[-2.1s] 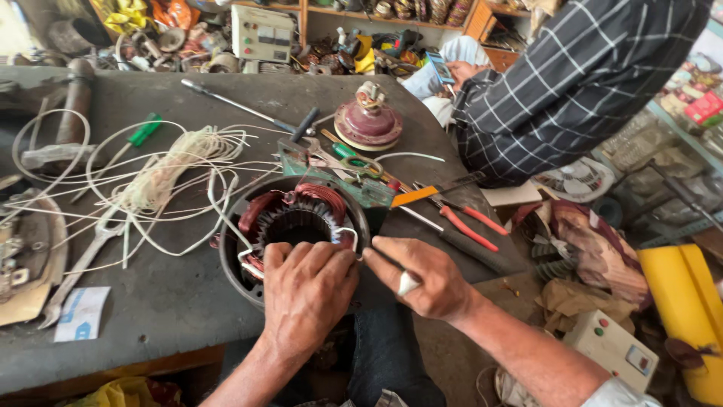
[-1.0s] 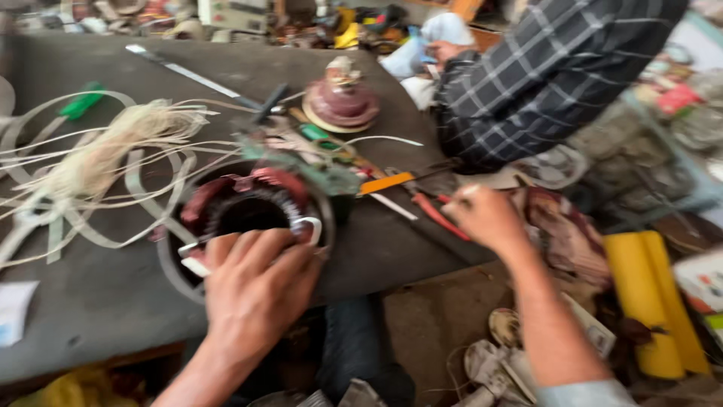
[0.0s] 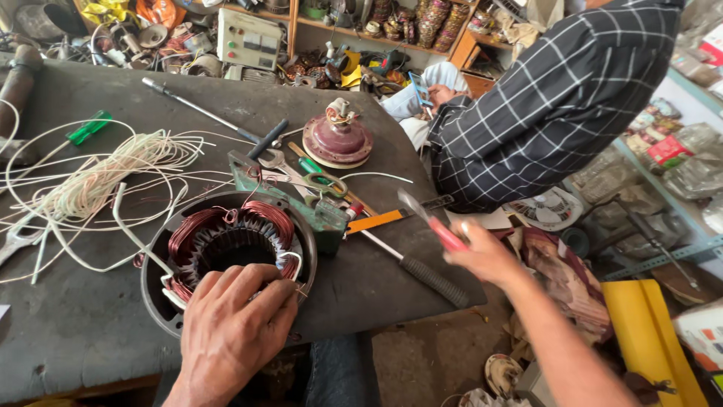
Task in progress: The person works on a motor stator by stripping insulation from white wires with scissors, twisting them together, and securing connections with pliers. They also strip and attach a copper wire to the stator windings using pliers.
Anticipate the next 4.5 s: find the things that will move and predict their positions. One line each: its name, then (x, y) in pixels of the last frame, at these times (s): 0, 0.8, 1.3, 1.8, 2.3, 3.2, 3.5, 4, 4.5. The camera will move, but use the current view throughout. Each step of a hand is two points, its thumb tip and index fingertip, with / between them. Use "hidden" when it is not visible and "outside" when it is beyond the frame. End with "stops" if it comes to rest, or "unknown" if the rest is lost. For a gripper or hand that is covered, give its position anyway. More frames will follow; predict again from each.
red-handled pliers: (437, 227) (368, 168) (394, 286) (387, 276) (378, 283) (389, 293) (378, 293) (393, 284) (382, 291)
hacksaw blade with orange handle: (399, 215) (357, 188) (346, 203) stops
right hand: (445, 254)/(448, 239) (370, 190)/(387, 172) (420, 288)/(433, 288) (420, 262)/(428, 271) (412, 265)/(411, 260) (418, 288)/(423, 289) (415, 300)/(407, 294) (421, 288)/(431, 283) (416, 300)/(415, 297)

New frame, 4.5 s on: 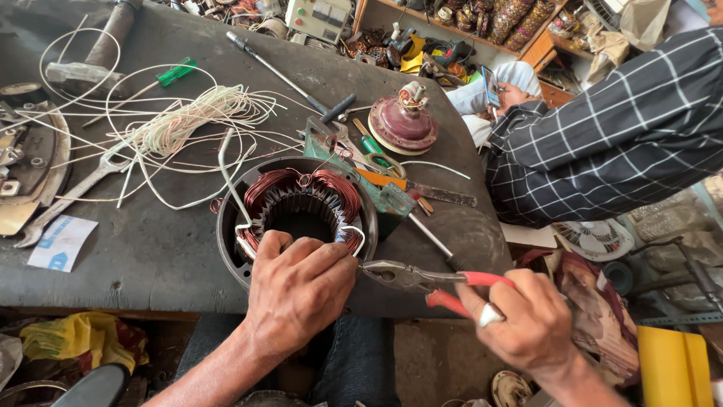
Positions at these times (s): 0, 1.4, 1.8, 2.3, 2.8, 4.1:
red-handled pliers: (441, 283) (454, 274) (456, 271) (454, 267) (434, 282) (458, 287)
right hand: (463, 300)/(464, 297) (491, 256)/(468, 261) (495, 248)/(471, 252) (486, 250)/(467, 248) (454, 295)/(454, 291) (472, 304)/(483, 302)

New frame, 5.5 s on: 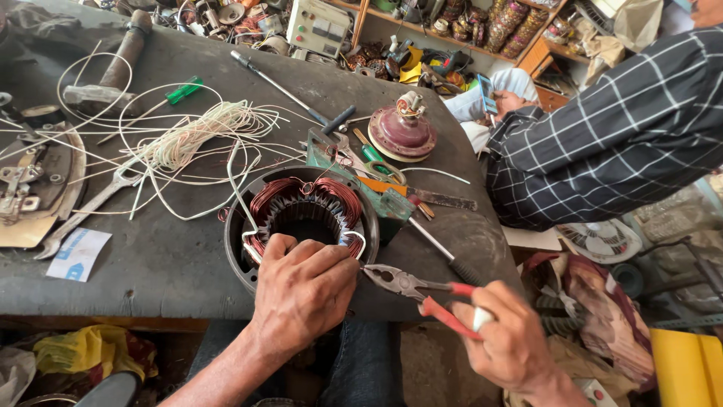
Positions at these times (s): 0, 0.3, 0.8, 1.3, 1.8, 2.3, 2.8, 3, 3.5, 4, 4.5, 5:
red-handled pliers: (432, 295) (436, 299) (430, 295) (458, 289) (433, 306) (444, 282) (439, 307) (454, 295) (433, 312) (441, 287) (432, 313) (437, 293)
right hand: (458, 332)/(451, 316) (461, 342)/(456, 327) (456, 328)/(451, 313) (476, 308)/(475, 303) (461, 339)/(452, 322) (479, 302)/(463, 296) (458, 339)/(459, 323) (466, 309)/(469, 304) (456, 337)/(451, 316) (473, 305)/(458, 297) (457, 346)/(461, 333) (468, 312)/(458, 306)

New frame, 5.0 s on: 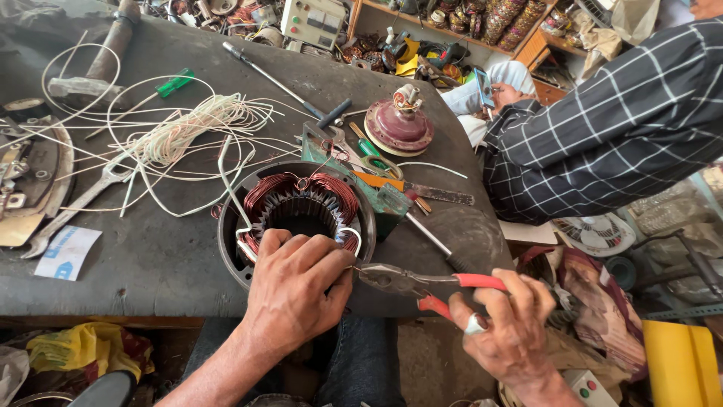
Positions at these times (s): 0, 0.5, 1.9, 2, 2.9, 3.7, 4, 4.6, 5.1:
red-handled pliers: (435, 288) (429, 307) (354, 320) (354, 318) (354, 316) (443, 307) (441, 289) (429, 297) (484, 243)
right hand: (466, 308)/(456, 301) (456, 341)/(455, 323) (336, 359)/(344, 329) (332, 357)/(346, 327) (328, 353)/(343, 326) (458, 333)/(457, 322) (468, 303)/(464, 299) (464, 323)/(451, 307) (485, 277)/(496, 262)

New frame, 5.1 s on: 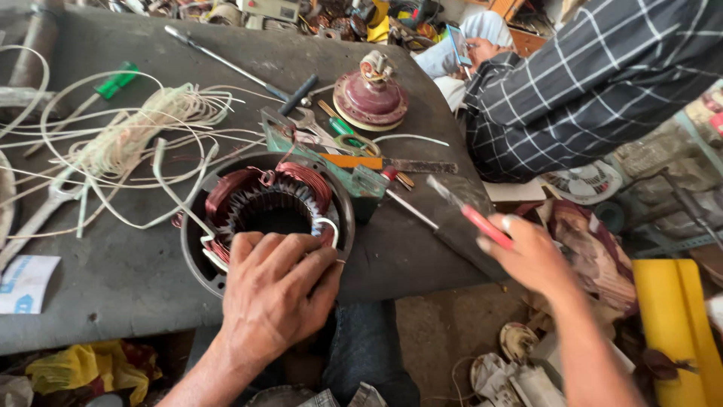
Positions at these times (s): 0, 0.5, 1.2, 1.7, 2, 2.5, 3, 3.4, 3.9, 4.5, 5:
red-handled pliers: (470, 213) (454, 210) stops
left hand: (335, 267)/(332, 255) (330, 276)/(322, 250) (195, 269)/(156, 225) (163, 222)/(159, 182) (266, 287)/(255, 269) (271, 279)/(263, 269) (268, 271)/(278, 257) (275, 259)/(279, 246) (278, 257)/(279, 249) (283, 261)/(283, 250) (276, 259)/(275, 249)
right hand: (474, 247)/(484, 230) (426, 263)/(440, 273) (387, 188)/(383, 175) (372, 240)/(387, 209) (338, 256)/(315, 229) (308, 263)/(302, 240) (298, 261)/(298, 249) (298, 245)/(299, 242) (300, 250)/(301, 245) (303, 251)/(306, 245) (302, 253)/(304, 251)

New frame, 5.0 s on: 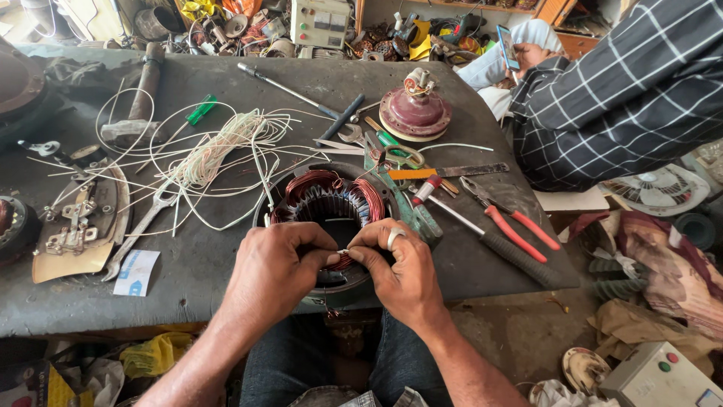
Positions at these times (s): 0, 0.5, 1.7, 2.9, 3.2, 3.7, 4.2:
left hand: (331, 253)/(330, 246) (335, 254)/(328, 251) (335, 256)/(332, 242) (332, 251)/(331, 245) (338, 259)/(332, 248) (340, 257)/(337, 249) (290, 270)/(286, 248)
right hand: (354, 249)/(356, 247) (353, 250)/(355, 247) (358, 246)/(359, 241) (355, 244)/(355, 242) (354, 244)/(355, 244) (355, 244)/(355, 245) (347, 261)/(349, 233)

